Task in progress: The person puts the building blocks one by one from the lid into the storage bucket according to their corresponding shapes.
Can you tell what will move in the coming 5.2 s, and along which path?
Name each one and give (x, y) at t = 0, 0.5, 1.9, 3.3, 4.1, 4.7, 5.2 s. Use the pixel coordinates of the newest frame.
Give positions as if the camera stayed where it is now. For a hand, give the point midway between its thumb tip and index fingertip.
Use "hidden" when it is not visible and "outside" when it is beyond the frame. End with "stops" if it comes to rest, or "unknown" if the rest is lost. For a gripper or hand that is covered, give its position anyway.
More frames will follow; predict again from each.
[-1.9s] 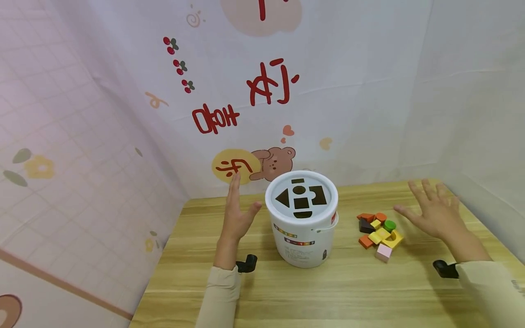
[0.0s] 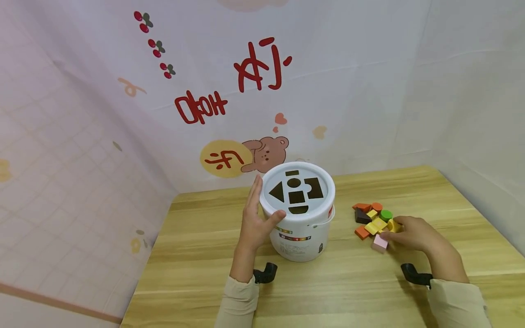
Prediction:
yellow arch block: (393, 226) (393, 225) (399, 213) (332, 172) (314, 183) hidden hidden
right hand: (389, 231) (392, 227) (398, 214) (330, 175) (315, 183) (342, 181) (365, 206)

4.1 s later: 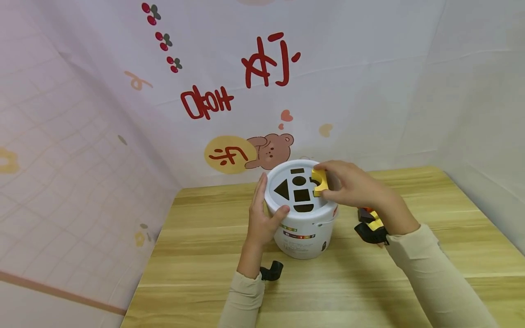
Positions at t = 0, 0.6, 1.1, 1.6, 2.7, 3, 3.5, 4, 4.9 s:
dark brown triangular block: (364, 215) (364, 215) (364, 215) (364, 215) (347, 219) (345, 219) (346, 211) (349, 206) (356, 183)
right hand: (321, 182) (348, 181) (370, 206) (370, 220) (349, 227) (348, 225) (347, 216) (352, 210) (361, 190)

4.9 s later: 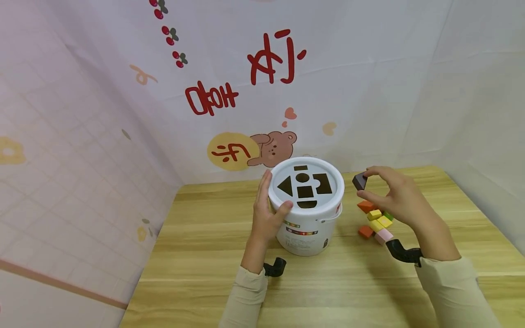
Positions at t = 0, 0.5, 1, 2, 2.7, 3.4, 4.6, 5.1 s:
dark brown triangular block: (359, 181) (351, 164) (319, 167) (286, 182) hidden hidden hidden hidden
orange triangular block: (366, 206) (366, 206) (366, 206) (366, 206) (366, 206) (366, 206) (357, 210) (350, 213)
right hand: (364, 188) (355, 171) (322, 174) (290, 188) (330, 190) (371, 204) (353, 212) (350, 215)

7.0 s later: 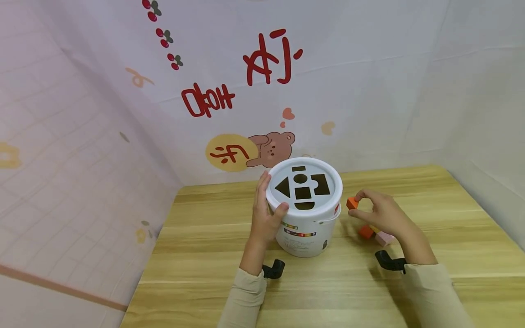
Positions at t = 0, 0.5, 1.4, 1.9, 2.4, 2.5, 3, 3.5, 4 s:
orange triangular block: (352, 203) (354, 183) (301, 172) (286, 180) (283, 188) hidden hidden hidden hidden
right hand: (354, 209) (356, 190) (304, 180) (288, 187) (287, 193) (287, 191) (358, 171) (382, 196) (375, 200)

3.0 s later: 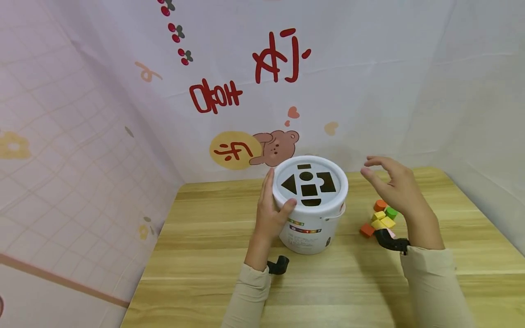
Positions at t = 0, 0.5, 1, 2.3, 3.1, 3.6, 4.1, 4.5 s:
orange cylinder block: (380, 205) (380, 205) (381, 199) (376, 198) (365, 186) (366, 170) (354, 157) (329, 159)
right hand: (363, 169) (384, 195) (377, 200) (372, 197) (361, 185) (362, 169) (350, 158) (326, 160)

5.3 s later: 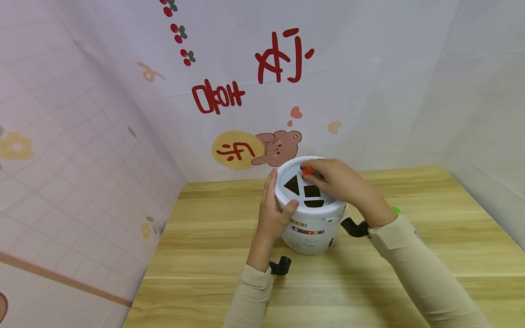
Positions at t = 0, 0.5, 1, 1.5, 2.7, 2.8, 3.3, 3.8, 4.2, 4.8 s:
green cylinder block: (395, 211) (395, 211) (395, 211) (393, 207) (388, 186) (386, 183) (380, 164) (346, 152) (320, 160) hidden
right hand: (304, 173) (359, 170) (389, 196) (393, 209) (384, 185) (384, 183) (374, 166) (339, 155) (315, 162) (312, 177)

